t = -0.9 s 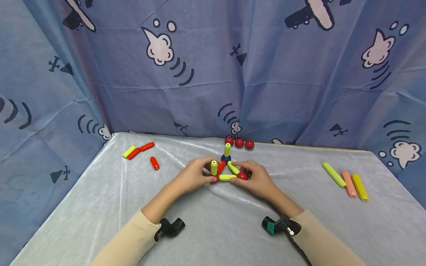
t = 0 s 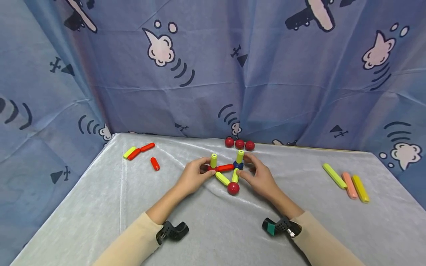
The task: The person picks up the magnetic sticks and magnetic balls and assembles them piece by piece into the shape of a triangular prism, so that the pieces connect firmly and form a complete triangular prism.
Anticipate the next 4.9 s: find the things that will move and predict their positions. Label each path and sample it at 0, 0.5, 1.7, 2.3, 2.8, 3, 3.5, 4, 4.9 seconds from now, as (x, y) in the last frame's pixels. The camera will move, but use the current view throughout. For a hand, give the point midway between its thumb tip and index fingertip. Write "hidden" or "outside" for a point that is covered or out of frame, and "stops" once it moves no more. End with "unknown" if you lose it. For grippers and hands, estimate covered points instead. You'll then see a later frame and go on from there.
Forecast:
short lime magnetic stick: (214, 160) (215, 159) (217, 159) (218, 159) (219, 160) (219, 160) (222, 156) (226, 152) (227, 151)
short lime magnetic stick: (129, 152) (129, 152) (129, 152) (129, 150) (130, 150) (128, 148) (153, 131) (207, 154) (220, 171)
left hand: (223, 167) (222, 166) (177, 139) (139, 147) (141, 149) (139, 146) (163, 127) (216, 151) (230, 174)
right hand: (246, 162) (244, 169) (242, 172) (240, 176) (241, 177) (241, 177) (240, 177) (240, 174) (241, 172)

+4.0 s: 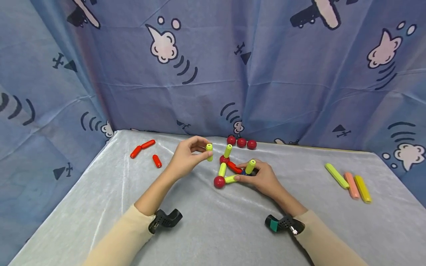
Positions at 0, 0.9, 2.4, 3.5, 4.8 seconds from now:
short lime magnetic stick: (209, 152) (222, 169) (219, 168) stops
red magnetic ball: (252, 145) (252, 145) (252, 145) (240, 134) (230, 140)
left hand: (218, 149) (232, 172) stops
right hand: (242, 172) (243, 171) (262, 145) (246, 134) (241, 133)

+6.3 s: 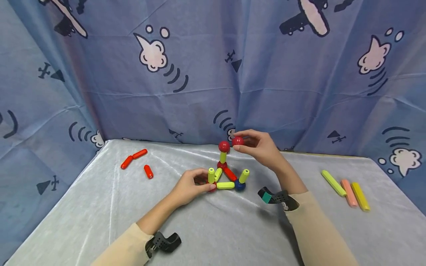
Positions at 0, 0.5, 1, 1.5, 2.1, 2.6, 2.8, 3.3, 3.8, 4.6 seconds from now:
red magnetic ball: (238, 142) (219, 152) (212, 164) stops
red magnetic ball: hidden hidden hidden hidden hidden (234, 150) (239, 151) (252, 159) (251, 166) (248, 168)
right hand: (241, 142) (224, 153) (217, 165) (237, 137) (233, 150) (235, 151) (243, 150) (257, 158) (256, 168) (245, 176)

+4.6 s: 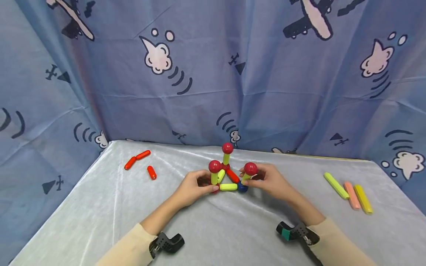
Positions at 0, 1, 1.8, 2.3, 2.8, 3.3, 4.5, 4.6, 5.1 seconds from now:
triangular frame of magnetic sticks and balls: (228, 180) (227, 181) (228, 180) (229, 182) (229, 183) (228, 183) (226, 190) (228, 190) (228, 193)
short lime magnetic stick: (226, 158) (226, 158) (226, 158) hidden hidden hidden (215, 167) (217, 167) (216, 173)
short lime magnetic stick: (214, 178) (214, 178) (214, 178) (214, 181) hidden hidden (221, 192) (223, 193) (231, 199)
red magnetic ball: (228, 148) (227, 148) (228, 148) (228, 147) (227, 148) (227, 148) (214, 157) (219, 157) (220, 162)
red magnetic ball: (215, 166) (214, 166) (214, 166) hidden hidden hidden (222, 180) (224, 181) (234, 187)
short red magnetic stick: (152, 172) (152, 173) (172, 157) (229, 163) (232, 167) (232, 167) (232, 180) (234, 181) hidden
left hand: (225, 184) (165, 167) (186, 160) (239, 167) (242, 171) (242, 167) (226, 174) (227, 175) (224, 182)
right hand: (248, 177) (246, 180) (252, 167) (253, 167) (251, 168) (252, 168) (231, 183) (231, 185) (239, 190)

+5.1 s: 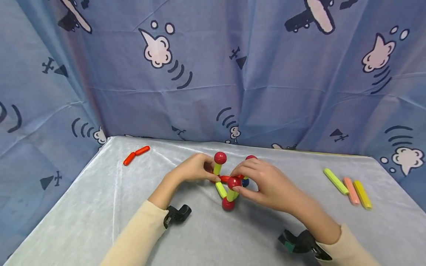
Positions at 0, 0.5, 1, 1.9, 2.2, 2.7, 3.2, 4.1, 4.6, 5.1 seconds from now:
triangular frame of magnetic sticks and balls: (229, 189) (228, 189) (227, 189) (228, 189) (227, 189) (228, 189) (226, 189) (229, 188) (233, 180) (229, 176)
short lime magnetic stick: (217, 168) (215, 171) (215, 170) (216, 171) (216, 171) hidden hidden (215, 169) (230, 165) (244, 162)
short lime magnetic stick: (232, 195) (232, 195) (231, 194) (231, 195) (231, 195) (231, 195) (231, 195) (231, 194) (222, 178) (215, 161)
red magnetic ball: (220, 157) (218, 160) (217, 160) (218, 160) (218, 160) hidden hidden (215, 158) (232, 146) (247, 152)
red magnetic ball: (234, 183) (235, 183) (234, 182) (234, 183) (234, 183) (234, 183) (233, 182) (233, 182) (224, 168) (217, 152)
red magnetic ball: (251, 159) (250, 159) (250, 159) (251, 159) (251, 160) (252, 159) (252, 161) (254, 162) (259, 169) (230, 176)
short red magnetic stick: hidden hidden hidden hidden hidden hidden (240, 176) (244, 172) (242, 168) (223, 163)
short red magnetic stick: (142, 150) (142, 150) (156, 143) (183, 129) (221, 153) (225, 166) (224, 170) (225, 169) (230, 156) (233, 152)
left hand: (225, 178) (222, 179) (173, 140) (196, 132) (230, 154) (235, 169) (233, 171) (227, 194) (229, 183) (225, 168)
right hand: (240, 186) (239, 185) (238, 184) (238, 185) (238, 185) (239, 186) (240, 182) (258, 158) (260, 174) (257, 174)

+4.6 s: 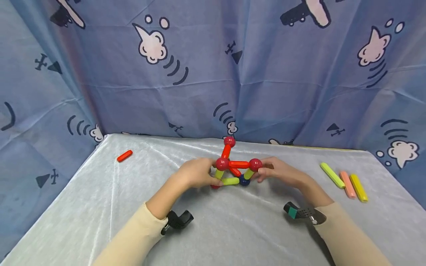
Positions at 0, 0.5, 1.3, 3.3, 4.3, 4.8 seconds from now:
short lime magnetic stick: (227, 161) (241, 158) (249, 166) stops
short lime magnetic stick: (219, 174) (212, 157) hidden hidden hidden (228, 149)
red magnetic ball: (229, 142) (244, 148) (253, 157) stops
red magnetic ball: (222, 164) (214, 148) (223, 146) (229, 138) stops
red magnetic ball: (256, 165) (227, 172) (223, 170) (220, 159) stops
short red magnetic stick: (239, 164) (220, 159) (223, 157) (225, 148) stops
short red magnetic stick: (226, 151) (229, 147) (238, 151) (240, 147) stops
short red magnetic stick: (124, 156) (124, 156) (124, 156) (135, 148) (238, 158) (237, 157)
left hand: (226, 179) (222, 164) (231, 182) (147, 150) (245, 158) (233, 159)
right hand: (257, 170) (254, 169) (250, 173) (261, 154) (259, 156) (271, 154)

